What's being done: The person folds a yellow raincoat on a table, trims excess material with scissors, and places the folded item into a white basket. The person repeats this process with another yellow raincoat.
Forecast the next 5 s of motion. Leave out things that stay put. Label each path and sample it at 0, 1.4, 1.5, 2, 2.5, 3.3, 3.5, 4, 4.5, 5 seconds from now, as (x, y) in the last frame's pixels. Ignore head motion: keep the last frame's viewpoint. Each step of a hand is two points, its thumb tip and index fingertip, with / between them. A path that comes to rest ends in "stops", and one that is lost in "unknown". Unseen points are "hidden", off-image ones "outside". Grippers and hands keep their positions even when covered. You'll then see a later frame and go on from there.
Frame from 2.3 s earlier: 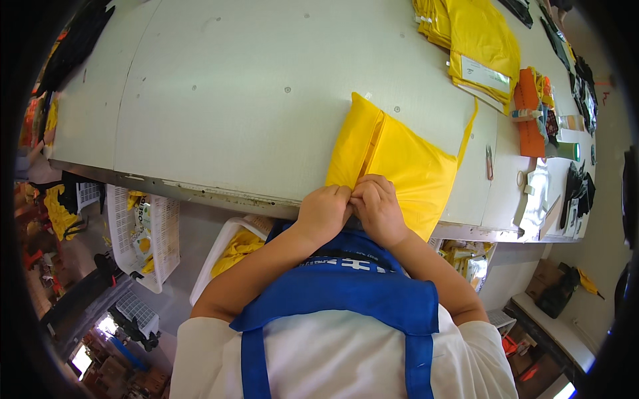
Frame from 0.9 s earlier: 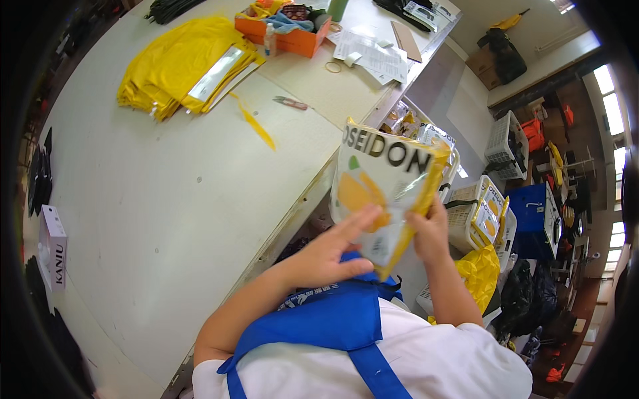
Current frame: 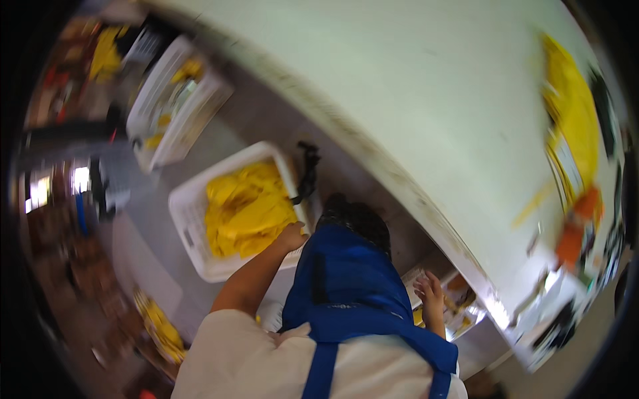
yellow hooded raincoat: (252, 214) (193, 214) (146, 150) hidden (423, 56) (425, 21) (432, 19) (440, 23) outside outside
left hand: (306, 236)/(302, 223) (138, 297)/(138, 287) (81, 266)/(82, 246) unknown
right hand: (425, 282)/(426, 273) (138, 140)/(141, 111) (95, 44)/(100, 12) unknown

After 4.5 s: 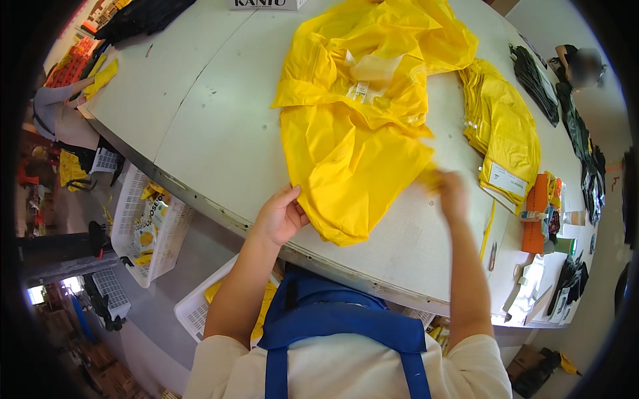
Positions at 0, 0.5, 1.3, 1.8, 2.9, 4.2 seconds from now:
yellow hooded raincoat: (364, 95) (367, 88) (361, 106) (359, 115) (389, 138) (381, 133)
left hand: (297, 184)/(310, 175) (314, 215)/(306, 189) (377, 204)/(375, 170) (327, 201)/(336, 169) (322, 228)/(317, 226) (377, 239)/(385, 216)
right hand: (443, 185)/(438, 173) (448, 187)/(453, 170) (396, 214)/(396, 178) (372, 234)/(395, 209) (428, 233)/(432, 214) (408, 176)/(415, 160)

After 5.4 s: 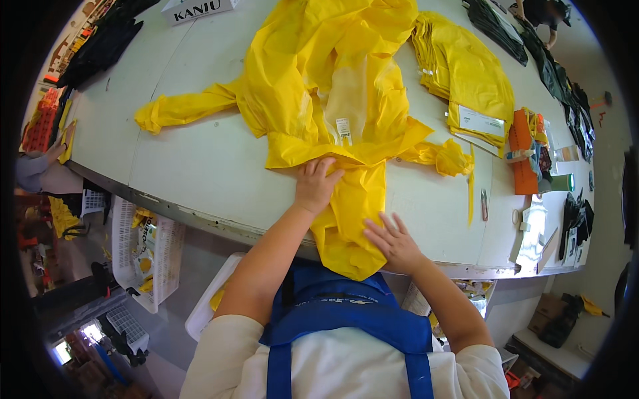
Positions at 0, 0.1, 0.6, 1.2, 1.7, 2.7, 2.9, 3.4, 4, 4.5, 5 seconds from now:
yellow hooded raincoat: (334, 100) (336, 102) (333, 98) (333, 93) (331, 88) (329, 87) (332, 88) (328, 79) (321, 93) stops
left hand: (333, 179)/(342, 170) (332, 181)/(341, 173) (347, 238)/(349, 225) (350, 216)/(349, 211) (341, 201)/(338, 200) (338, 188)/(335, 176) (337, 185)/(335, 174) (331, 175)/(327, 164) (366, 191)/(368, 181) (380, 198)/(374, 195) (346, 182)/(345, 182)
right hand: (385, 247)/(370, 230) (366, 235)/(362, 223) (363, 214)/(372, 198) (359, 226)/(353, 215) (384, 156)/(388, 148) (364, 187)/(364, 177) (368, 185)/(367, 175) (378, 177)/(378, 171) (377, 186)/(377, 168) (391, 192)/(390, 176) (392, 193)/(392, 188)

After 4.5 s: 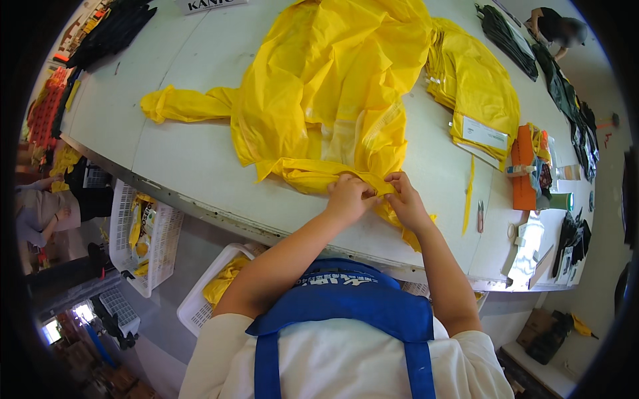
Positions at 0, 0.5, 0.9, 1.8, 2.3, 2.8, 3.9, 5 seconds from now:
yellow hooded raincoat: (327, 98) (326, 98) (333, 103) (346, 107) (345, 104) (376, 118) (287, 142) (291, 167)
small thread snips: (480, 216) (480, 216) (480, 216) (406, 181) (366, 191) (454, 242) hidden hidden
left hand: (376, 201)/(371, 198) (344, 182)/(342, 183) (295, 164)/(289, 169) (323, 171)/(316, 183) (323, 171)/(316, 184) (325, 171)/(320, 157) (165, 190)/(138, 179) (232, 162)/(221, 154)
right hand: (388, 195)/(387, 180) (388, 197)/(389, 192) (453, 195)/(467, 186) (398, 196)/(397, 185) (366, 205)/(373, 176) (458, 235)/(448, 229) (411, 82)/(412, 81) (466, 146)/(466, 131)

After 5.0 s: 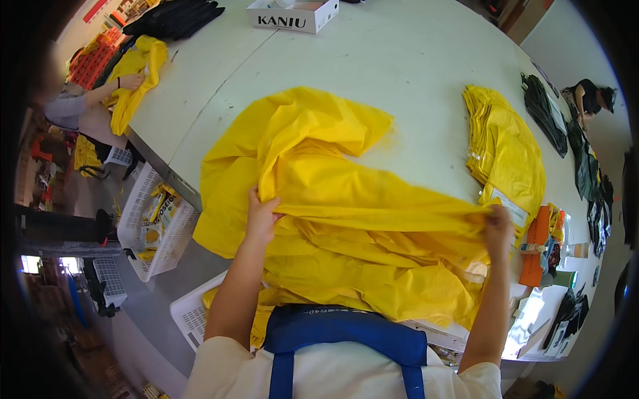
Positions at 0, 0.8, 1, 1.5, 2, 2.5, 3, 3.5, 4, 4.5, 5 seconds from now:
yellow hooded raincoat: (334, 214) (359, 199) (348, 197) (364, 158) (323, 210) (293, 220) (282, 220) (334, 194) (321, 186) (315, 181) (319, 179)
small thread snips: hidden (487, 223) (432, 147) (392, 223) (338, 304) (308, 204) (309, 214) (335, 207) (363, 200) (322, 225) (323, 224)
left hand: (279, 194)/(268, 182) (314, 145)/(319, 124) (298, 147)/(301, 122) (331, 65)/(321, 23) (330, 236)/(315, 204) (297, 235)/(299, 224) (289, 249)/(273, 230) (233, 172)/(216, 152) (263, 202)/(233, 188) (254, 225)/(247, 207) (260, 221)/(255, 217)
right hand: (490, 224)/(494, 211) (485, 228)/(485, 220) (429, 156)/(436, 146) (563, 138)/(562, 132) (339, 305)/(322, 289) (315, 208)/(297, 195) (314, 215)/(301, 207) (569, 144)/(562, 131) (368, 209)/(363, 200) (318, 228)/(324, 226) (318, 228)/(324, 225)

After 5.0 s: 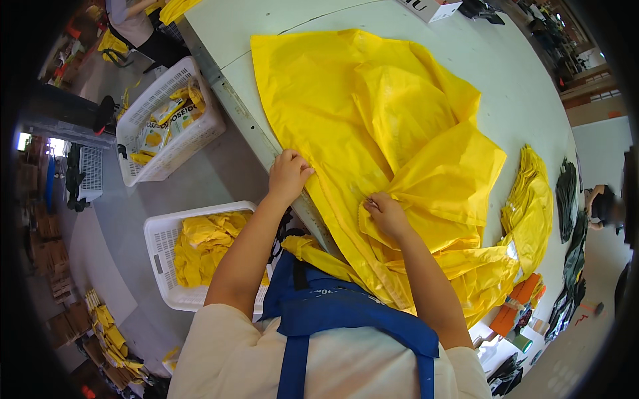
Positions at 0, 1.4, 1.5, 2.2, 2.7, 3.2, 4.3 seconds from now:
yellow hooded raincoat: (389, 160) (412, 185) (418, 179) (434, 226) (460, 223) (465, 250) (390, 236)
small thread snips: (372, 203) (422, 200) (416, 202) (480, 290) (498, 322) stops
left hand: (307, 172)/(303, 166) (400, 224)/(404, 216) (399, 232)/(398, 220) (376, 131)/(373, 132) (393, 104)/(402, 95) (443, 178)/(481, 164) (257, 132)/(261, 116)
right hand: (367, 205)/(371, 204) (416, 207)/(429, 191) (415, 212)/(426, 197) (502, 272)/(520, 264) (526, 312)/(533, 311) (457, 196)/(435, 199) (403, 356)/(401, 359)

